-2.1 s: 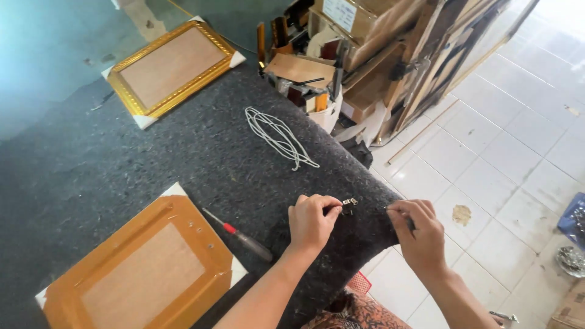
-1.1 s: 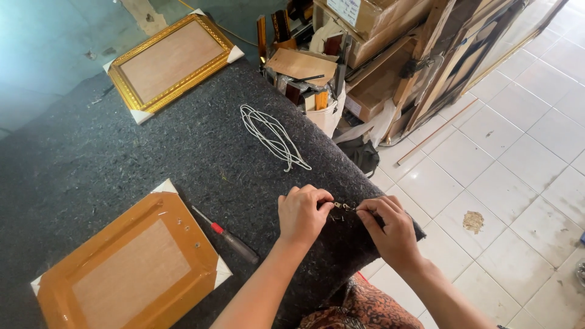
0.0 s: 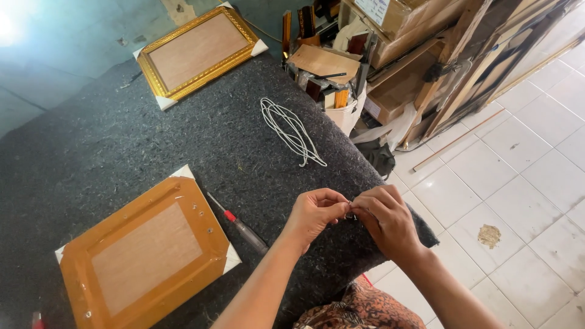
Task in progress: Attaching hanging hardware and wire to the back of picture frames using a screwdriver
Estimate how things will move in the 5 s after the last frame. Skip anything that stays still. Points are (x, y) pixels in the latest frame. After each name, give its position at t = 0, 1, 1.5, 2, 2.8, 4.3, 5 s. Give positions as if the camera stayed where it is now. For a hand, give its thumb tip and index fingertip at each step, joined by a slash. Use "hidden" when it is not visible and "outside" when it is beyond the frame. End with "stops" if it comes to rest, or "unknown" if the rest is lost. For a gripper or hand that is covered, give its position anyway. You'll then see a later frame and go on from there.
small metal hangers: (350, 207) (342, 211) (344, 208) (342, 203) (338, 202) (341, 195) (342, 194)
left hand: (350, 209)/(347, 204) (338, 213)/(339, 212) (337, 210)/(338, 211) (338, 203)/(341, 205) (336, 204)/(337, 206) (324, 194)/(336, 192) (331, 192)/(332, 203)
right hand: (355, 207)/(351, 204) (344, 211)/(346, 208) (340, 209)/(342, 206) (339, 202)/(340, 199) (341, 200)/(339, 198) (343, 192)/(336, 197) (347, 188)/(343, 200)

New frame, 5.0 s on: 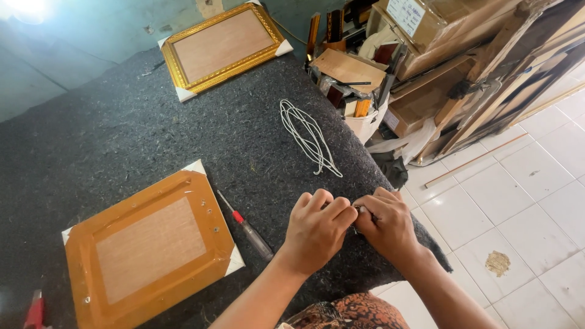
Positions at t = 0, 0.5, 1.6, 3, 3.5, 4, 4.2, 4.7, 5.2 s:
small metal hangers: (358, 210) (349, 206) (349, 211) (346, 215) (361, 211) (369, 218) (368, 218) (363, 207) (352, 212)
left hand: (349, 208)/(348, 219) (346, 205)/(344, 216) (340, 210)/(336, 218) (329, 217)/(325, 224) (347, 216)/(345, 209) (317, 239)/(320, 230) (297, 250)/(302, 241) (274, 257)/(280, 249) (255, 269)/(261, 258)
right hand: (364, 205)/(358, 216) (352, 205)/(350, 208) (357, 205)/(348, 213) (352, 216)/(351, 212) (364, 209)/(365, 207) (386, 217)/(376, 209) (378, 220)/(372, 210) (368, 208)/(371, 214) (362, 202)/(354, 199)

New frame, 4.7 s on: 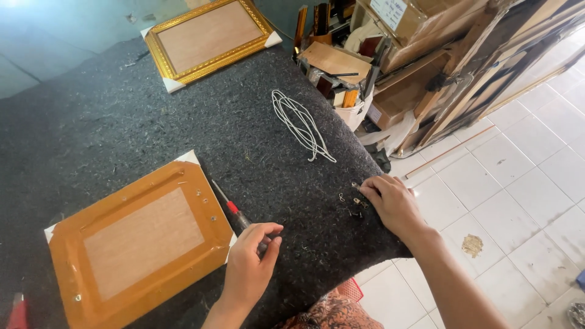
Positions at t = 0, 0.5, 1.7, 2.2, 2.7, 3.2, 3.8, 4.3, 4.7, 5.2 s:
gold picture frame with taped back: (144, 242) (144, 242) (142, 247) (77, 203) (136, 221) (181, 155) (205, 33) (210, 33) (219, 42) (220, 45)
left hand: (277, 237)/(282, 229) (260, 248)/(265, 239) (49, 322)/(57, 306) outside outside (58, 179)/(50, 164) (149, 45)/(128, 29) (167, 46)/(143, 37) (170, 54)/(149, 47) (157, 153)/(145, 136)
right hand: (363, 188)/(365, 194) (357, 183)/(348, 181) (180, 229)/(190, 212) (143, 177)/(155, 169) (182, 177)/(184, 167) (238, 129)/(233, 131) (244, 0)/(253, 4) (233, 7)/(247, 0) (252, 16)/(265, 6) (204, 150)/(204, 129)

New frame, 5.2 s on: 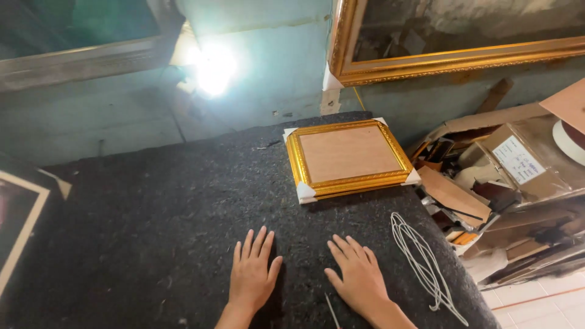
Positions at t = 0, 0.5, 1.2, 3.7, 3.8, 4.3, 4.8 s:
left hand: (281, 257)/(272, 233) outside outside outside outside (172, 327)/(186, 297) outside
right hand: (328, 269)/(329, 243) (357, 326)/(355, 314) outside/(368, 321) outside/(365, 318) outside/(371, 325) outside outside

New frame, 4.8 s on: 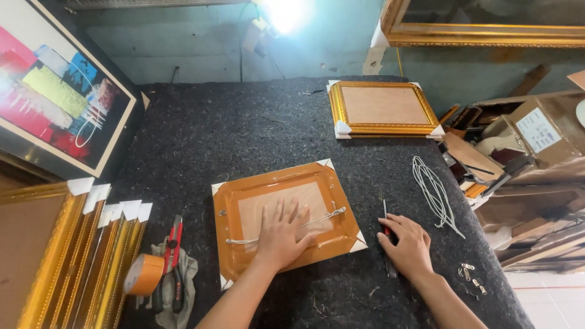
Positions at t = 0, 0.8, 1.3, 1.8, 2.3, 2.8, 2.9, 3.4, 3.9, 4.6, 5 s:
gold picture frame with hanging cord: (285, 219) (280, 234) stops
short knotted white cord: (288, 230) (282, 242) (277, 241) (279, 241) (278, 241) (279, 242) (279, 241) (277, 247) (278, 247) (278, 245) (275, 240)
left hand: (316, 233)/(308, 207) (306, 250)/(305, 231) (307, 233)/(307, 234) (306, 236)/(307, 235) (306, 234)/(307, 235) (304, 233)/(306, 236) (305, 233)/(306, 236) (314, 243)/(306, 242) (333, 225)/(335, 225) (333, 231)/(331, 229) (328, 221)/(329, 219)
right hand: (380, 234)/(379, 221) (339, 226)/(341, 231) (334, 225)/(335, 223) (340, 229)/(339, 226) (337, 232)/(341, 226) (345, 232)/(335, 218) (338, 230)/(336, 228) (366, 217)/(367, 211) (346, 231)/(348, 220) (345, 232)/(344, 222) (344, 231)/(342, 223)

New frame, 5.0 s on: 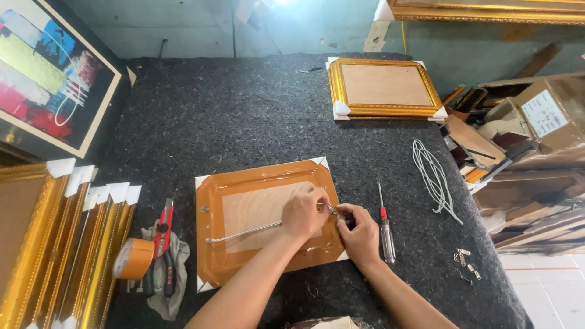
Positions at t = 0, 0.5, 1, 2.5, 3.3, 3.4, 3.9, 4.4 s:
left hand: (324, 207)/(325, 205) (326, 214)/(327, 212) (329, 212)/(327, 210) (310, 220)/(310, 217) (302, 230)/(297, 208) (279, 228)/(277, 225) (210, 243)/(208, 248) (207, 243)/(203, 249)

